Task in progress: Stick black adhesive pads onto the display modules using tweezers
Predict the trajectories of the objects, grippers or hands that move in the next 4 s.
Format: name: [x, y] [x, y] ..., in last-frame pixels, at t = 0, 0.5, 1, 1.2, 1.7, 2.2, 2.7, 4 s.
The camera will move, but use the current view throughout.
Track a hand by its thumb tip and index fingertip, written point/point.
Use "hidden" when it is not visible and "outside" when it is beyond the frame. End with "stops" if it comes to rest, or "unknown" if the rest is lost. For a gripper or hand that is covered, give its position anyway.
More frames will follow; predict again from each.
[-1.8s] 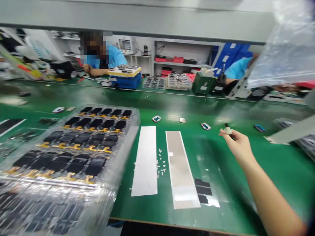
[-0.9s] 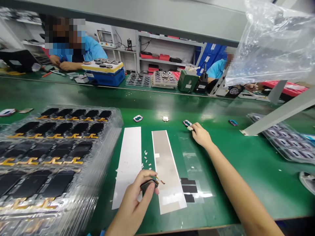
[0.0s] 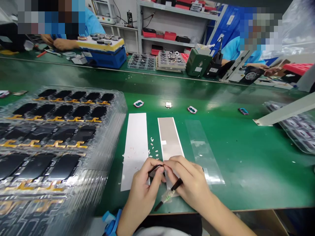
black tweezers with taped grip: [170, 193] [166, 151] [176, 150] [177, 151] [178, 160] [178, 159] [172, 156] [217, 180]
display module with flex cable: [157, 170] [161, 174] [152, 167] [153, 168] [153, 167] [153, 169] [152, 168] [177, 207]
left hand: [162, 166]/[165, 169] [163, 170]/[164, 175] [155, 163]/[154, 167] [155, 165]/[155, 166] [153, 163]/[155, 167] [157, 165]/[155, 168] [160, 165]/[153, 168] [176, 208]/[185, 198]
right hand: [169, 168]/[162, 166] [160, 153]/[159, 156] [156, 161]/[160, 167] [156, 164]/[160, 168] [157, 163]/[161, 168] [157, 162]/[162, 169] [156, 161]/[163, 167] [207, 179]/[202, 185]

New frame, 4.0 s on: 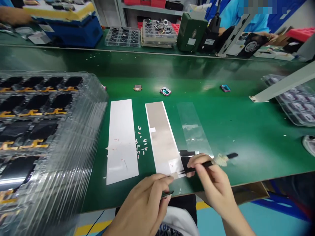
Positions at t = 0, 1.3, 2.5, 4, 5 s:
black tweezers with taped grip: [208, 164] [206, 174] [211, 172] [223, 163] [225, 162]
display module with flex cable: [166, 194] [161, 167] [158, 168] [187, 169] [186, 174]
left hand: [166, 194]/[174, 184] [158, 161]/[162, 162] [161, 161]/[156, 165] [189, 171]/[190, 173] [188, 172]/[190, 175]
right hand: [197, 164]/[192, 170] [188, 167]/[192, 170] [195, 166]/[200, 168] [206, 166]/[207, 167] [208, 163]/[210, 163]

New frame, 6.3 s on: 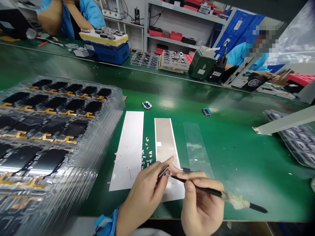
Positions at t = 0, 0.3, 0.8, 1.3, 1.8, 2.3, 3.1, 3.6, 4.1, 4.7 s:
black tweezers with taped grip: [216, 193] [210, 189] [210, 187] [208, 185] [210, 189] [209, 191] [208, 191] [179, 163] [180, 103] [217, 147]
display module with flex cable: [164, 171] [164, 168] [165, 167] [164, 167] [164, 168] [164, 167] [163, 170] [160, 156] [175, 105] [163, 102]
left hand: [167, 172]/[177, 158] [167, 173]/[172, 150] [166, 173]/[171, 151] [165, 172]/[171, 150] [164, 172]/[170, 150] [164, 172]/[171, 150] [163, 171]/[172, 151] [155, 165]/[154, 143] outside outside/[36, 171]
right hand: [191, 180]/[196, 185] [188, 177]/[194, 180] [188, 177]/[193, 179] [188, 176]/[192, 178] [186, 177]/[193, 179] [183, 178]/[189, 181] [184, 180]/[190, 182] [164, 153]/[169, 159] [176, 106]/[181, 109] [193, 139]/[193, 148]

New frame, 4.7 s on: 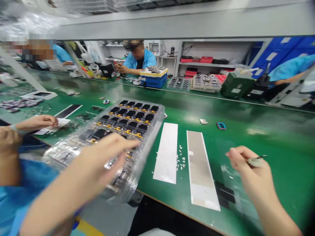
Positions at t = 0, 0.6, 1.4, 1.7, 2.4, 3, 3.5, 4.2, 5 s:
black tweezers with taped grip: [253, 160] [203, 185] [201, 176] [198, 173] [213, 166] [208, 165] [207, 164] [209, 166] [219, 151]
display module with flex cable: hidden [186, 160] [178, 156] [174, 158] [186, 166] [187, 167] [186, 166] [187, 167] [189, 170]
left hand: [124, 151]/[140, 143] [189, 162]/[189, 166] [181, 158]/[181, 163] [174, 153]/[174, 158] [189, 166]/[187, 170] [188, 164]/[187, 171] [186, 165]/[186, 170] [186, 165]/[186, 169] [190, 171]/[190, 172]
right hand: [227, 149]/[228, 160] [195, 166]/[191, 165] [195, 163]/[192, 164] [193, 161]/[192, 167] [192, 166]/[191, 174] [190, 165]/[192, 174] [190, 164]/[189, 172] [189, 166]/[190, 172] [210, 154]/[205, 166]

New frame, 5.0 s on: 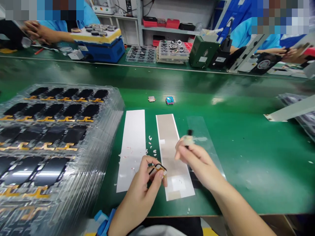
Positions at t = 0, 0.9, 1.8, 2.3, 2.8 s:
black tweezers with taped grip: [188, 140] [213, 193] [230, 182] [229, 182] [225, 183]
display module with flex cable: [157, 171] [171, 201] [166, 174] [162, 171] [162, 170]
left hand: [160, 168]/[160, 169] [170, 203]/[175, 208] [168, 169]/[172, 171] [161, 162]/[165, 165] [164, 165]/[168, 165]
right hand: [178, 147]/[174, 161] [194, 192]/[193, 194] [212, 175]/[215, 179] [211, 172]/[217, 176] [203, 172]/[210, 176]

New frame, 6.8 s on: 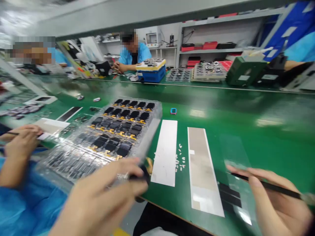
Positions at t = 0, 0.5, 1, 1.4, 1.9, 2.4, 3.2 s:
black tweezers with taped grip: [271, 187] [216, 189] [206, 200] [196, 198] [196, 161] [207, 160] [207, 165]
display module with flex cable: [140, 174] [188, 172] [185, 173] [184, 175] [191, 191] [182, 173] [183, 175]
left hand: [131, 177]/[148, 178] [191, 171]/[190, 168] [188, 171]/[191, 175] [188, 174]/[192, 177] [196, 188]/[197, 191] [183, 170]/[184, 174] [184, 169]/[184, 174]
right hand: [250, 184]/[250, 176] [199, 172]/[196, 167] [201, 177]/[194, 170] [198, 176]/[190, 169] [190, 161]/[186, 161] [187, 166]/[190, 175] [186, 168]/[187, 177]

